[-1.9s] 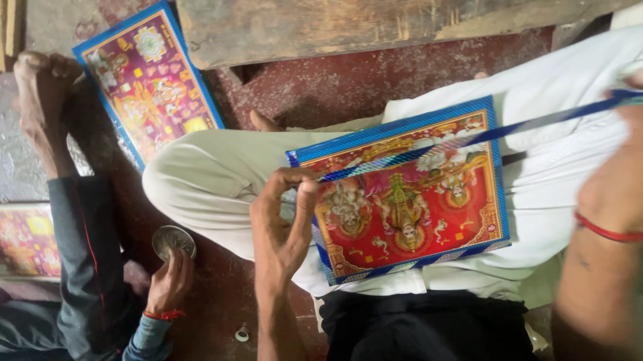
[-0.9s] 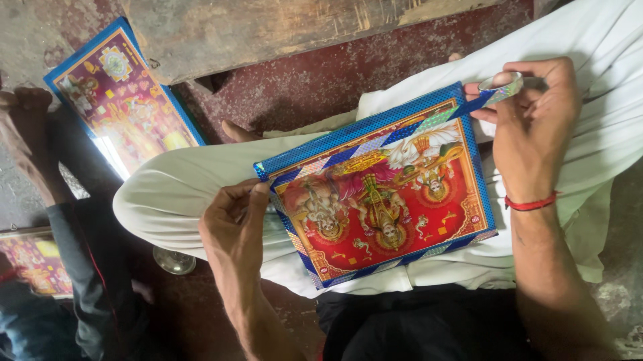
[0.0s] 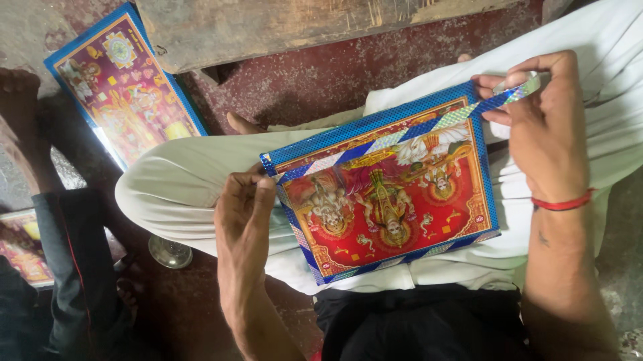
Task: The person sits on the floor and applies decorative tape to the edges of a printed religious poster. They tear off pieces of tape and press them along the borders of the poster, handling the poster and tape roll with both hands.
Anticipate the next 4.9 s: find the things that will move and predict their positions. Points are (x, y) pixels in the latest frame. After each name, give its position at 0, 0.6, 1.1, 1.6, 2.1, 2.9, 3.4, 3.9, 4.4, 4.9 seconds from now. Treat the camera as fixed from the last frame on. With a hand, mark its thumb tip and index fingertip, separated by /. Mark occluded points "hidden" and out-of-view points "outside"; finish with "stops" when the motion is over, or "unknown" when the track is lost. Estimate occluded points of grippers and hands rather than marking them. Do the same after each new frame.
blue-edged red deity poster: (382, 185) (389, 190) (391, 188) (389, 193) (390, 193) (400, 193) (406, 195) (406, 196) (409, 193) (410, 191)
roll of shiny blue striped tape: (518, 87) (543, 101) (527, 98) (529, 98) (533, 100) (553, 84) hidden hidden hidden hidden
left hand: (269, 178)/(271, 188) (258, 214)/(256, 211) (248, 215)/(245, 211) (245, 216)/(240, 210) (243, 216)/(239, 209) (254, 208)/(252, 204) (261, 197)/(262, 198) (261, 196)/(262, 195) (271, 192)/(270, 188) (267, 189)/(267, 186)
right hand: (509, 76)/(518, 68) (541, 99)/(551, 85) (519, 93)/(531, 87) (524, 98)/(536, 91) (531, 100)/(542, 93) (548, 100)/(541, 94) (531, 100)/(522, 96) (534, 100)/(523, 97) (531, 99)/(517, 97) (531, 95)/(515, 93)

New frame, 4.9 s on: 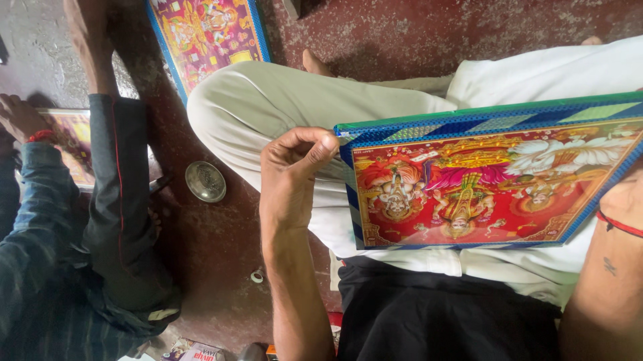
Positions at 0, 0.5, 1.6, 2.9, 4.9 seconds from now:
blue-edged red deity poster: (487, 178) (488, 178) (484, 177) (456, 170) (467, 182)
roll of shiny blue striped tape: hidden hidden hidden (607, 96) (578, 48)
left hand: (331, 141)/(330, 138) (330, 142)/(331, 137) (335, 138)/(338, 117) (513, 114)/(473, 108) (542, 76)/(559, 55)
right hand: outside/(624, 102) outside/(626, 101) outside/(629, 99) (615, 90)/(626, 83) unknown

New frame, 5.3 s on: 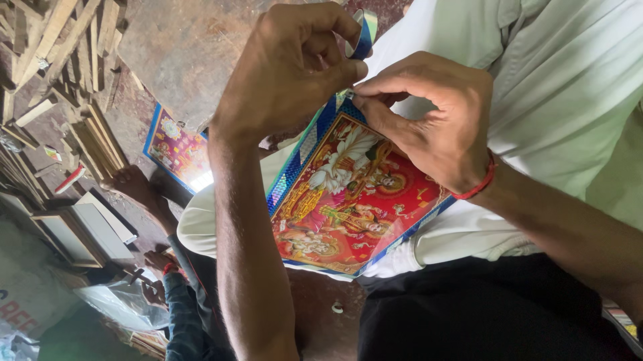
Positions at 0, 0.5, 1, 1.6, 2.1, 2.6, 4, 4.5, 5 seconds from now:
roll of shiny blue striped tape: (362, 34) (366, 29) (364, 32) (365, 29) (352, 17) (345, 9) hidden hidden hidden
left hand: (360, 69)/(352, 47) (363, 66)/(357, 46) (365, 67)/(358, 47) (367, 62)/(358, 44) (354, 46)/(348, 30) (347, 26)/(348, 20) unknown
right hand: (372, 95)/(369, 84) (368, 97)/(364, 82) (367, 103)/(363, 91) (369, 97)/(366, 88) (384, 36)/(378, 27) outside (404, 102)/(380, 73) (308, 242)/(280, 215) (490, 101)/(505, 53)

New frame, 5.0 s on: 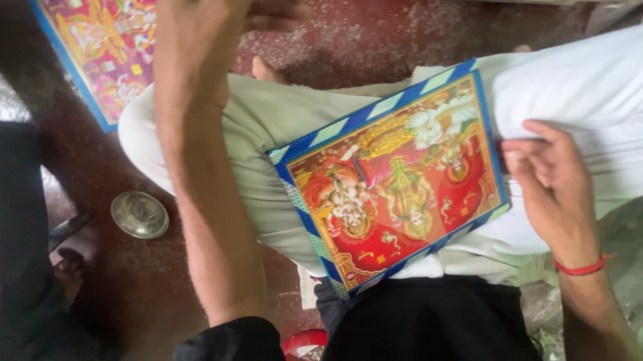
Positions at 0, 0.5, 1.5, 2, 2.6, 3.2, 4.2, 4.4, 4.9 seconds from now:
blue-edged red deity poster: (394, 180) (398, 173) (430, 137) (444, 133) stops
roll of shiny blue striped tape: hidden outside outside outside (404, 74) (533, 135) (515, 123) (526, 119) (566, 43)
right hand: (503, 154)/(517, 125) (472, 178)/(459, 144) (437, 108)/(426, 88) (425, 111)/(430, 24) (459, 193)/(473, 136) (525, 155)/(543, 119) (511, 116)/(530, 109) (528, 106)/(545, 98) (570, 49)/(585, 29)

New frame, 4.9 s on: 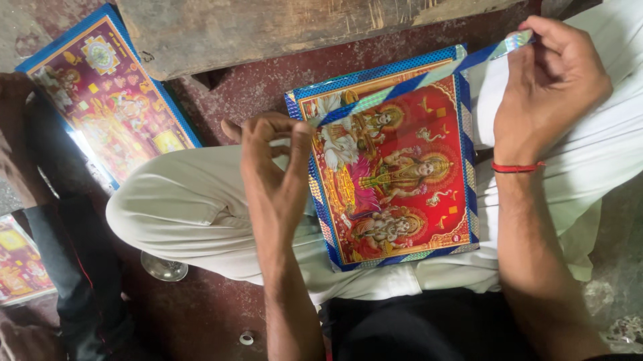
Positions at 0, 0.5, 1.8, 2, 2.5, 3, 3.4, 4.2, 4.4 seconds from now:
blue-edged red deity poster: (387, 162) (385, 160) (412, 178) (411, 179) (409, 181) (413, 174) (414, 180) stops
roll of shiny blue striped tape: (516, 41) (509, 39) (560, 68) (562, 65) (567, 60) (571, 55) (588, 58) (572, 64) (568, 64)
left hand: (306, 124)/(302, 135) (285, 110)/(290, 116) (267, 150)/(266, 153) (271, 145)/(272, 151) (274, 143)/(273, 152) (270, 142)/(268, 152) (264, 140)/(264, 155) (254, 140)/(251, 155) (255, 139)/(249, 147)
right hand: (523, 45)/(530, 26) (502, 39)/(500, 27) (570, 79)/(545, 64) (570, 78)/(531, 58) (573, 74)/(530, 51) (570, 77)/(553, 67) (572, 75)/(569, 63) (568, 59)/(569, 58) (564, 59)/(571, 54)

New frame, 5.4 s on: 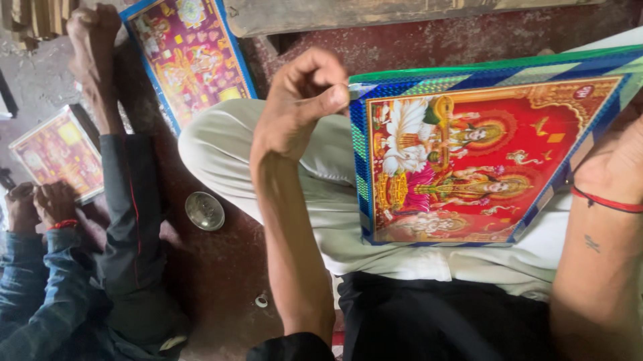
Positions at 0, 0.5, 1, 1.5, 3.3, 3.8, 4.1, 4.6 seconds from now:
blue-edged red deity poster: (472, 158) (471, 158) (458, 155) (456, 164) (469, 153) (476, 151) (481, 151) (466, 153)
roll of shiny blue striped tape: hidden hidden (637, 61) (598, 59) (612, 2) (615, 1) outside outside
left hand: (346, 94)/(343, 78) (340, 88)/(353, 73) (381, 93)/(379, 69) (572, 69)/(563, 47) (585, 20)/(580, 2) (586, 21)/outside (591, 17)/outside (571, 6)/(502, 11)
right hand: outside/(626, 40) outside/(637, 48) (631, 59)/(638, 55) (603, 55)/(612, 45) unknown

